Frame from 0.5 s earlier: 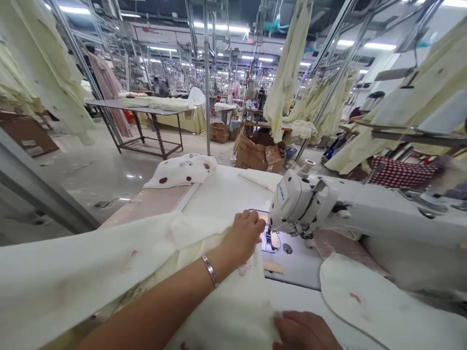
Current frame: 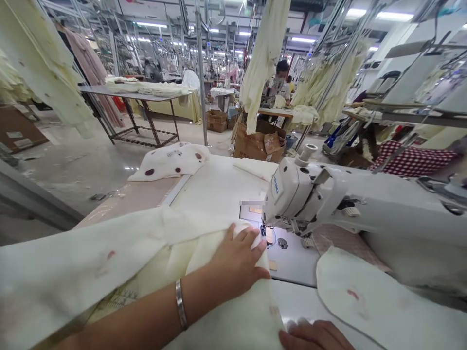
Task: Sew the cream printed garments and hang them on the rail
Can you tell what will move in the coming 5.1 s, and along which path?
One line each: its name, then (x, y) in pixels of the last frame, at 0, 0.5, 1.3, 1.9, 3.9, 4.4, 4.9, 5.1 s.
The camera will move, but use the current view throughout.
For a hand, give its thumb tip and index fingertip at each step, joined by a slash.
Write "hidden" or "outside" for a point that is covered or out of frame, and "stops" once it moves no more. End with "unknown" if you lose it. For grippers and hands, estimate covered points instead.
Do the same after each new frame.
cream printed garment: (204, 267) (209, 268) (205, 260) (211, 258) (152, 285) (133, 299) (189, 284) (193, 290)
left hand: (271, 273)/(265, 243) (268, 261)/(263, 250) (274, 315)/(276, 285) (279, 335)/(276, 302) outside (218, 346)/outside (240, 236)/(243, 240) (242, 234)/(243, 234)

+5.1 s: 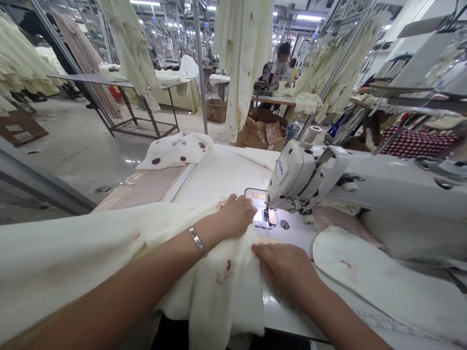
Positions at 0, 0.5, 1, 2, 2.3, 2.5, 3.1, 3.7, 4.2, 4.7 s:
cream printed garment: (204, 262) (189, 246) (202, 235) (220, 244) (216, 244) (212, 242) (209, 216) (202, 210) stops
left hand: (247, 216)/(248, 216) (259, 256)/(260, 237) (269, 240)/(268, 224) (264, 217)/(260, 220) (256, 215)/(258, 215) (250, 226)/(263, 204) (261, 203)/(264, 194) (245, 235)/(255, 240) (255, 244)/(255, 249) (258, 242)/(260, 238)
right hand: (270, 259)/(257, 252) (275, 228)/(277, 233) (284, 220)/(286, 222) (273, 244)/(265, 241) (267, 238)/(274, 235) (271, 235)/(276, 242) (289, 228)/(280, 225) (279, 246)/(271, 245) (274, 248)/(270, 250) (271, 255)/(269, 259)

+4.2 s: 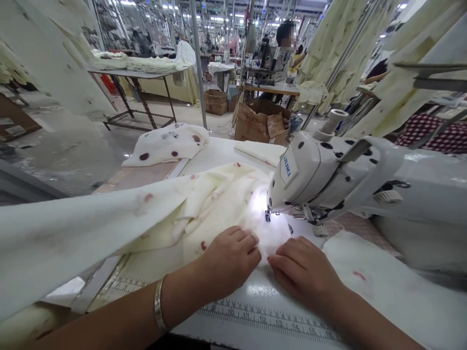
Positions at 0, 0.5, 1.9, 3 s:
cream printed garment: (197, 214) (195, 216) (193, 205) (194, 204)
left hand: (253, 255)/(253, 260) (256, 253)/(260, 248) (265, 230)/(266, 212) (266, 214)/(258, 218)
right hand: (276, 260)/(271, 263) (272, 269)/(269, 273) (273, 244)/(271, 244) (286, 225)/(283, 224)

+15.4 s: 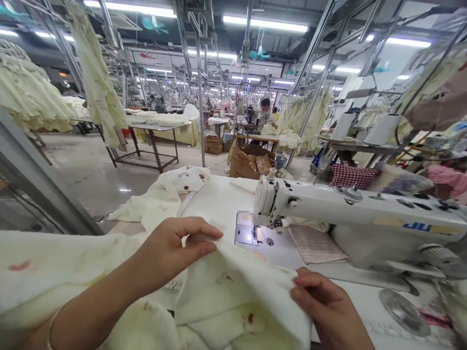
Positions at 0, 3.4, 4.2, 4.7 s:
cream printed garment: (219, 297) (215, 260) (207, 240) (197, 282)
left hand: (215, 245)/(221, 240) (266, 308)/(263, 290) (253, 244)/(251, 236) (246, 246)/(244, 243)
right hand: (296, 292)/(297, 287) (275, 293)/(267, 292) (263, 250)/(256, 246) (266, 316)/(260, 318)

